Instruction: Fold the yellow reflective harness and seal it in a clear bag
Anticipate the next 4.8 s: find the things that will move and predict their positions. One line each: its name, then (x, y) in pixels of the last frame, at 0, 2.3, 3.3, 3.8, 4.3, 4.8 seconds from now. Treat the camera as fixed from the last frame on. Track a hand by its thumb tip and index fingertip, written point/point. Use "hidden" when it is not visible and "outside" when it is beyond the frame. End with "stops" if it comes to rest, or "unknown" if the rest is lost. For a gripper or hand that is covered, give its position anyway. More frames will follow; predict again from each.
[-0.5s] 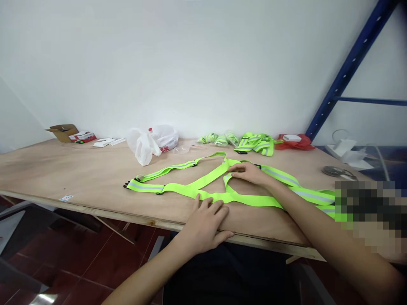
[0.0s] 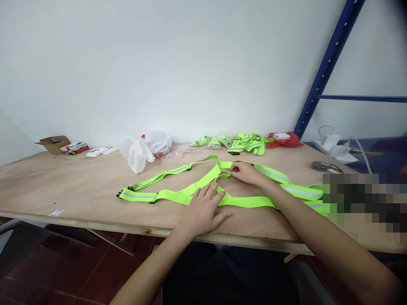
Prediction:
left hand: (231, 214)/(226, 195) (192, 163)/(189, 159) (222, 166)/(221, 158) (229, 177)/(226, 168) unknown
right hand: (231, 172)/(231, 173) (217, 176)/(215, 170) (231, 160)/(231, 155) (249, 152)/(248, 152) (258, 148)/(257, 147) (255, 154)/(255, 154)

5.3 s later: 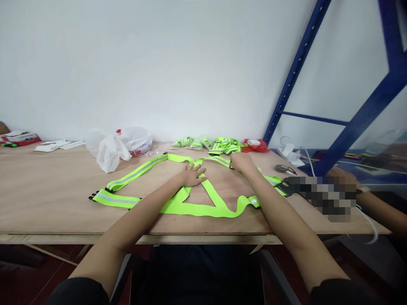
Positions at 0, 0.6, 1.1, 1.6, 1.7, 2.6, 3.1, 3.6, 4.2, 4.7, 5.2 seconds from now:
left hand: (208, 177)/(206, 168) (209, 177)/(208, 166) (258, 254)/(254, 209) (232, 253)/(235, 214) (246, 253)/(245, 213) (298, 227)/(279, 196) (311, 224)/(288, 195) stops
right hand: (232, 164)/(231, 163) (232, 157)/(230, 155) (231, 155)/(232, 156) (232, 157)/(233, 158) (231, 157)/(233, 159) (263, 179)/(256, 168) (250, 170)/(244, 172) (245, 172)/(242, 172) (244, 155)/(240, 155) (243, 158)/(242, 158) (251, 172)/(252, 175)

